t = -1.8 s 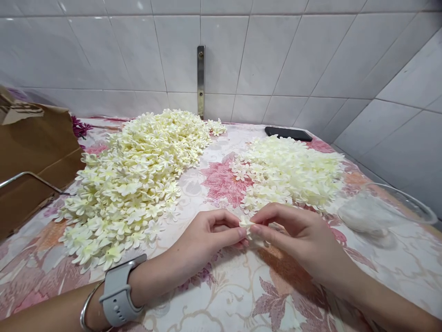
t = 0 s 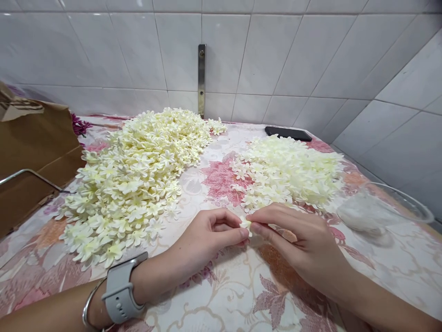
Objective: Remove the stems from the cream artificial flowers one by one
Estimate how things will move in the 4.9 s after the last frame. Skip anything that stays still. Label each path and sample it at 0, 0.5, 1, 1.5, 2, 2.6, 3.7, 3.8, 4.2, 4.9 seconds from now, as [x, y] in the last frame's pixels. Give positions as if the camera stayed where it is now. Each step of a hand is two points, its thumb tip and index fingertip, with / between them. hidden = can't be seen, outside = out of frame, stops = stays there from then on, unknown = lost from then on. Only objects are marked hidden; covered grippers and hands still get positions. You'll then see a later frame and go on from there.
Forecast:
cream artificial flower: [246, 225] [249, 222] [246, 224] [248, 224] [252, 227] [250, 227] [252, 224] [250, 226] [251, 229] [255, 230]
right hand: [258, 223]/[249, 229] [254, 220]/[249, 228] [253, 228]/[254, 236] [253, 226]/[252, 230] [252, 230]/[271, 252] [252, 228]/[256, 240] [254, 226]/[266, 236] [253, 229]/[262, 246] [254, 224]/[255, 240] [259, 216]/[267, 239]

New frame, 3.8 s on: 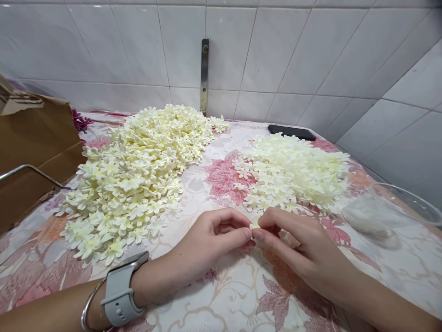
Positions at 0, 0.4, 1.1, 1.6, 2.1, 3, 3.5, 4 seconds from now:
cream artificial flower: [254, 226] [255, 228] [260, 230] [257, 231] [247, 215] [246, 215] [244, 214] [255, 228]
thin cream flower petal layer: hidden hidden hidden hidden [266, 209] [277, 201] hidden hidden
left hand: [261, 235]/[259, 235] [256, 227]/[259, 234] [260, 226]/[260, 235] [256, 228]/[257, 239] [243, 216]/[242, 228] [243, 215]/[241, 227] [242, 215]/[240, 226] [253, 231]/[255, 240]
right hand: [257, 229]/[266, 246] [259, 224]/[259, 240] [264, 216]/[271, 239] [257, 226]/[271, 252] [263, 216]/[268, 225] [268, 201]/[264, 215] [286, 181]/[283, 189] [259, 230]/[266, 252]

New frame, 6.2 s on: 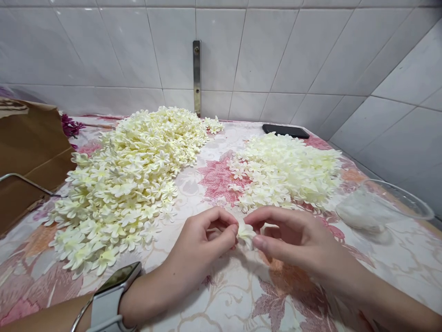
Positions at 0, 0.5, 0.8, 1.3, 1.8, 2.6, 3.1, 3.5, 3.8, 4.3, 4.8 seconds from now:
cream artificial flower: [246, 233] [252, 245] [248, 231] [252, 228] [253, 229] [252, 229] hidden hidden hidden hidden hidden
left hand: [240, 227]/[241, 234] [237, 240]/[241, 250] [234, 228]/[238, 237] [243, 219]/[242, 225] [253, 242]/[252, 227] [243, 223]/[238, 223] [247, 245]/[254, 232] [259, 271]/[265, 258] [263, 288]/[272, 279] outside outside
right hand: [249, 238]/[243, 233] [250, 256]/[260, 281] [253, 236]/[279, 269] [259, 226]/[276, 261] [252, 231]/[285, 262] [255, 219]/[285, 247] [241, 244]/[221, 233] [260, 177]/[254, 183] [270, 153]/[266, 163] [167, 215]/[176, 213] unknown

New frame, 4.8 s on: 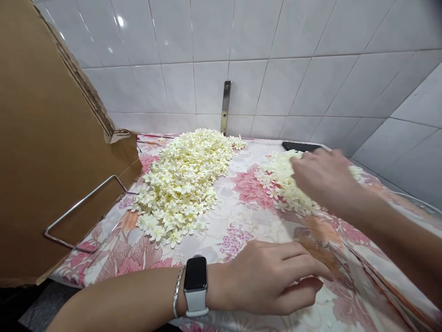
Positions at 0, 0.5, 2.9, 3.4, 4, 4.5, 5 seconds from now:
cream artificial flower: hidden hidden [289, 232] [287, 222] [284, 212] [282, 217] [286, 213]
left hand: [317, 283]/[332, 291] [316, 285]/[329, 288] [292, 227]/[283, 229] [273, 207]/[279, 212] [258, 197]/[255, 201] [261, 199]/[261, 206] [259, 200]/[261, 206]

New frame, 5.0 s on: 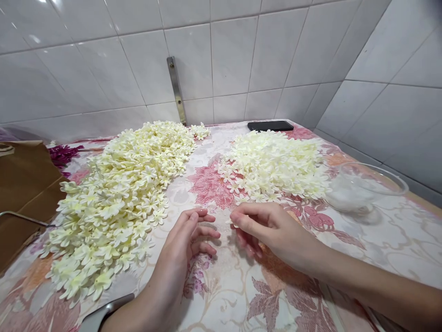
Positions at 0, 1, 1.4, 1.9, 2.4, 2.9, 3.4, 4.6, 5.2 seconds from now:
cream artificial flower: [232, 222] [233, 217] [243, 219] [238, 213] [240, 216] [233, 217] [239, 218] [233, 221] [231, 244]
left hand: [200, 211]/[208, 216] [201, 211]/[210, 215] [201, 211]/[210, 216] [200, 211]/[211, 216] [207, 215]/[219, 224] [209, 212]/[220, 222] [209, 217]/[218, 222] [208, 216]/[218, 224] [234, 232]/[223, 259]
right hand: [226, 216]/[242, 240] [234, 214]/[217, 212] [230, 222]/[247, 242] [230, 215]/[223, 216] [231, 219]/[214, 209] [230, 212]/[214, 208] [232, 219]/[233, 233] [231, 218]/[243, 245] [220, 261]/[237, 251]

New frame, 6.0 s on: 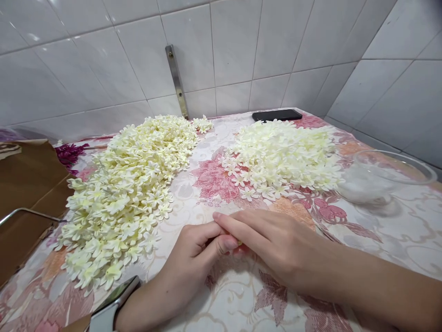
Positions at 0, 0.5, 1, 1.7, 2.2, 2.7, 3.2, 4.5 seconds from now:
cream artificial flower: [241, 245] [240, 242] [236, 246] [246, 193] [247, 191] [244, 193] hidden [223, 214]
left hand: [234, 233]/[229, 260] [236, 227]/[226, 255] [237, 234]/[227, 256] [215, 204]/[227, 227] [212, 202]/[226, 226] [213, 202]/[226, 225] [214, 202]/[226, 225] [232, 217]/[223, 219]
right hand: [240, 238]/[223, 231] [236, 243]/[260, 258] [240, 247]/[230, 243] [244, 200]/[236, 206] [243, 194]/[240, 207] [241, 198]/[242, 214] [241, 192]/[248, 213] [239, 219]/[244, 233]

